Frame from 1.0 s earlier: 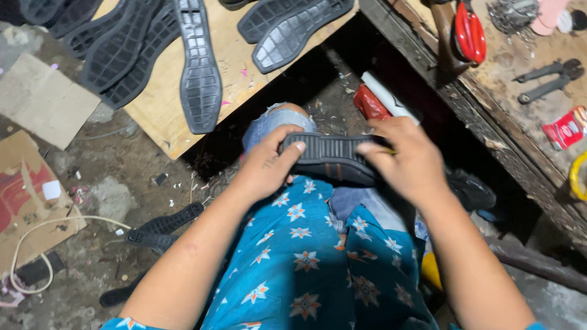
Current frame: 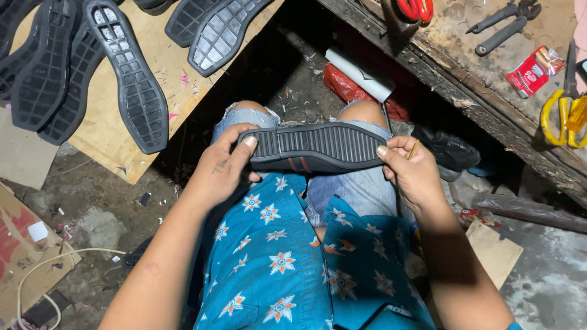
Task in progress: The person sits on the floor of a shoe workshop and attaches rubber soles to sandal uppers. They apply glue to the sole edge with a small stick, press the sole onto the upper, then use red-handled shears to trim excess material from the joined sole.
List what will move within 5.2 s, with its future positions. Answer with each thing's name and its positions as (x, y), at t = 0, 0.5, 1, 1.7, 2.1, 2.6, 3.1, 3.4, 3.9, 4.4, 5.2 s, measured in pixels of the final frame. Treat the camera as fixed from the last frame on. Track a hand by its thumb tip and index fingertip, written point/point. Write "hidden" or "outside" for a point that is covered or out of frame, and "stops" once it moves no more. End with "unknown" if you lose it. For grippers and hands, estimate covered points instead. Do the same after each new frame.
black shoe with ribbed rubber sole and brown stripes: (316, 148) (315, 146) (291, 168) (287, 169) (272, 181) (290, 149) (302, 145) (292, 146) (280, 142) (278, 146) (296, 164)
small thin yellow stick: (412, 150) (413, 153) hidden hidden hidden hidden hidden (303, 142) (301, 133) (299, 138) hidden
left hand: (253, 140)/(258, 134) (253, 135)/(259, 132) (224, 188)/(224, 168) (217, 184)/(219, 166) (204, 186)/(207, 169) (217, 155)/(223, 141) (252, 131)/(257, 128) (256, 144)/(258, 132) (260, 163)/(251, 124) (257, 168)/(251, 125) (270, 188)/(247, 152)
right hand: (381, 149)/(387, 145) (386, 149)/(382, 148) (367, 172)/(373, 159) (362, 175)/(371, 165) (328, 204)/(347, 189) (365, 148)/(369, 149) (342, 146)/(349, 125) (283, 166)/(280, 124) (281, 159)/(274, 123) (280, 163)/(275, 127) (285, 193)/(281, 156)

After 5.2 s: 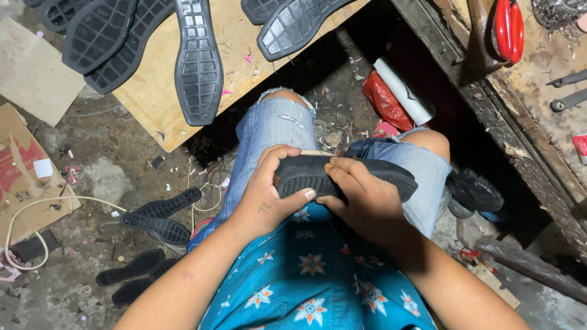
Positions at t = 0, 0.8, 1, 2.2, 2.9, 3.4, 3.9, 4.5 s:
black shoe with ribbed rubber sole and brown stripes: (343, 179) (336, 174) (336, 174) (348, 145) (347, 143) (324, 138) (307, 138) (299, 154)
small thin yellow stick: hidden (323, 168) (325, 171) (341, 155) (332, 149) hidden hidden hidden
left hand: (311, 196)/(297, 155) (310, 192)/(296, 150) (311, 192)/(297, 151) (321, 126)/(314, 122) (320, 123)/(315, 125) (324, 135)/(278, 116) (314, 137)/(280, 116) (316, 157)/(283, 130)
right hand: (323, 204)/(330, 167) (331, 174)/(325, 167) (329, 176)/(324, 170) (346, 159)/(342, 152) (331, 154)/(330, 148) (331, 146)/(335, 141) (287, 145)/(297, 138) (275, 132)/(287, 127)

